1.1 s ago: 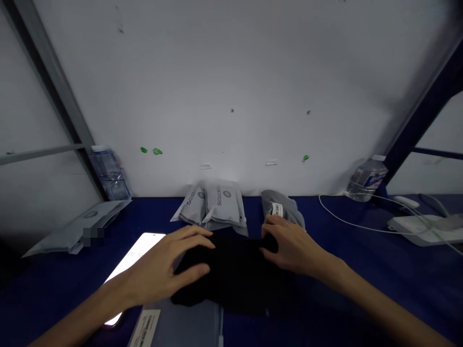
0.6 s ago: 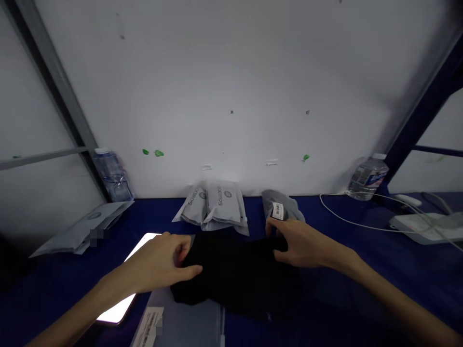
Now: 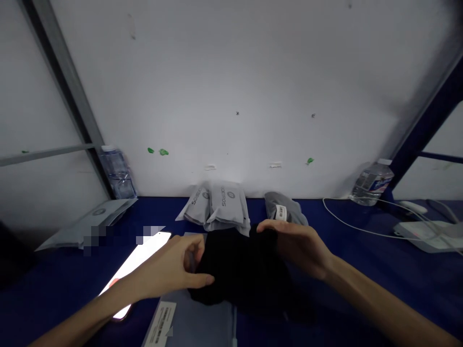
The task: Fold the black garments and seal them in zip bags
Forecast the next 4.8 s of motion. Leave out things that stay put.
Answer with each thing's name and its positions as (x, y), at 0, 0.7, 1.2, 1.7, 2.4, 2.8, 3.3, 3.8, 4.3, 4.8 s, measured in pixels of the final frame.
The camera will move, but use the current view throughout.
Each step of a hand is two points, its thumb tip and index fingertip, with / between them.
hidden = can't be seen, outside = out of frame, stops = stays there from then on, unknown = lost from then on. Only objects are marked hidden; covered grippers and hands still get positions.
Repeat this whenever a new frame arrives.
black garment: (239, 268) (231, 264) (229, 268) (228, 272) (230, 285) (229, 277) (236, 275) (247, 263) (264, 256) (260, 257)
left hand: (212, 279)/(198, 264) (209, 246)/(210, 247) (216, 261)/(208, 272) (217, 302)/(221, 249) (208, 303)/(218, 281) (207, 291)/(212, 270) (217, 284)/(224, 258) (215, 273)/(217, 237) (207, 249)/(183, 268) (209, 259)/(183, 276)
right hand: (273, 227)/(257, 229) (235, 294)/(235, 228) (241, 271)/(234, 242) (241, 314)/(228, 240) (246, 301)/(230, 274) (238, 303)/(229, 261) (242, 313)/(232, 247) (258, 278)/(247, 252) (280, 268)/(271, 249) (270, 271)/(262, 248)

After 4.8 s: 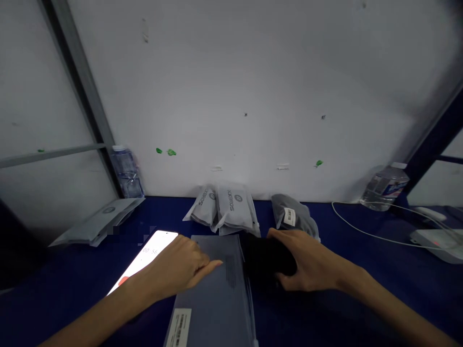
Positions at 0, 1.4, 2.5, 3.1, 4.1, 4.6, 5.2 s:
black garment: (269, 260) (281, 253) (279, 254) (278, 255) (271, 259) (266, 262) (262, 276)
frosted zip bag with white slider: (213, 294) hidden (216, 293) (232, 286) (233, 287) (233, 297) (231, 299)
right hand: (280, 275)/(271, 252) (292, 268)/(289, 248) (293, 271)/(287, 248) (296, 269)/(288, 248) unknown

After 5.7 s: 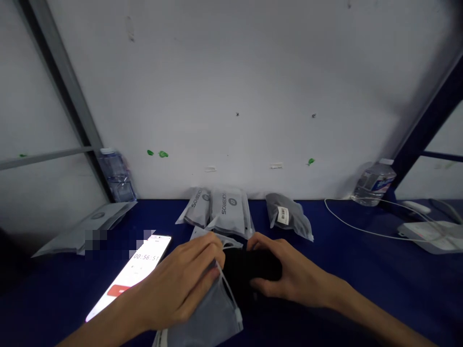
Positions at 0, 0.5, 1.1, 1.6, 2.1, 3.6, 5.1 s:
black garment: (247, 273) (249, 279) (249, 279) (245, 270) (244, 268) (285, 249) (251, 246)
frosted zip bag with white slider: (206, 307) (205, 308) (209, 292) (201, 291) (206, 275) (237, 287) (233, 271)
left hand: (215, 268)/(225, 278) (213, 274)/(224, 284) (213, 264)/(224, 275) (206, 259)/(221, 270) (205, 251)/(224, 260) (212, 255)/(224, 247) (205, 261)/(213, 246)
right hand: (257, 288)/(252, 261) (265, 295)/(250, 270) (250, 296)/(241, 265) (255, 290)/(248, 251) (253, 284)/(244, 252) (264, 246)/(269, 219) (259, 241)/(250, 222)

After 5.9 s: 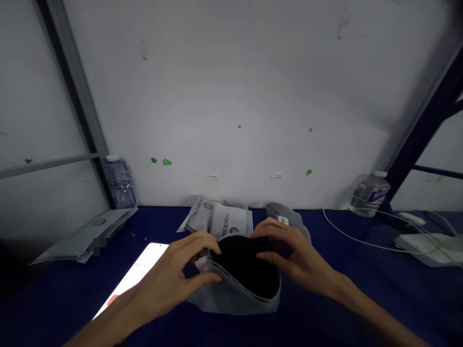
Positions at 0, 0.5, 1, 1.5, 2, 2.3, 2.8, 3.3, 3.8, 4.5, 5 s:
black garment: (248, 264) (247, 273) (245, 273) (243, 265) (241, 262) (237, 259) (240, 265) (241, 269) (244, 275) (240, 273) (237, 265)
left hand: (218, 273)/(221, 256) (214, 265)/(217, 272) (222, 292)/(217, 276) (223, 280)/(223, 252) (223, 274)/(213, 275) (219, 269)/(214, 271) (222, 269)/(218, 271) (220, 277)/(220, 264) (223, 308)/(219, 284) (222, 285)/(215, 280) (221, 278)/(219, 246)
right hand: (259, 253)/(251, 240) (261, 314)/(255, 263) (260, 323)/(254, 271) (254, 285)/(259, 267) (251, 281)/(256, 267) (252, 276)/(261, 263) (253, 293)/(264, 275) (265, 285)/(268, 281) (258, 300)/(271, 286) (253, 300)/(267, 282) (258, 273)/(263, 274)

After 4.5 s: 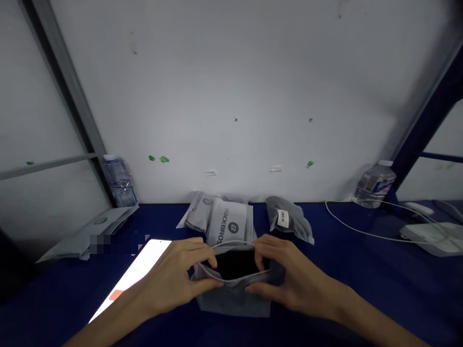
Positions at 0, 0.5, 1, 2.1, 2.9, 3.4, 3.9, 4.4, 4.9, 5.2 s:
black garment: (236, 266) (232, 258) (242, 260) (246, 263) (250, 258) (254, 259) (253, 261) (252, 261) (247, 266) (244, 267)
frosted zip bag with white slider: (234, 287) (237, 278) (243, 279) (242, 286) (246, 285) (244, 284) (243, 285) (241, 287) (238, 291) (238, 297)
left hand: (218, 278)/(211, 273) (217, 271)/(215, 240) (218, 258)/(216, 258) (220, 263)/(218, 266) (215, 255)/(213, 261) (211, 247)/(222, 252) (217, 255)/(214, 255) (210, 251)/(225, 260) (218, 262)/(213, 270) (216, 272)/(219, 286)
right hand: (248, 293)/(262, 275) (254, 266)/(259, 267) (260, 274)/(272, 268) (249, 277)/(250, 265) (252, 266)/(251, 261) (254, 273)/(250, 256) (253, 271)/(251, 259) (249, 272)/(248, 262) (245, 277)/(236, 259) (244, 277)/(236, 274)

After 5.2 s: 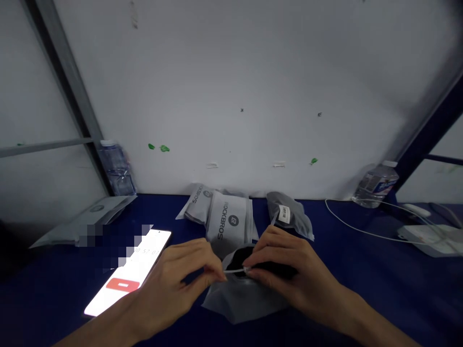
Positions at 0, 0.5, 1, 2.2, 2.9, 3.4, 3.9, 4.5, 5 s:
frosted zip bag with white slider: (243, 291) (243, 278) (240, 284) (235, 286) (231, 289) (230, 291) (233, 293) stops
left hand: (220, 265)/(223, 279) (210, 248)/(213, 255) (224, 279)/(225, 249) (226, 271)/(221, 256) (224, 266)/(220, 274) (227, 272)/(227, 277) (225, 269)/(235, 266) (221, 266)/(230, 264) (223, 264)/(231, 263)
right hand: (249, 271)/(241, 268) (261, 250)/(256, 246) (248, 284)/(256, 249) (253, 282)/(255, 252) (251, 274)/(260, 275) (239, 271)/(231, 260) (242, 268)/(238, 266) (255, 268)/(249, 263) (249, 264)/(242, 262)

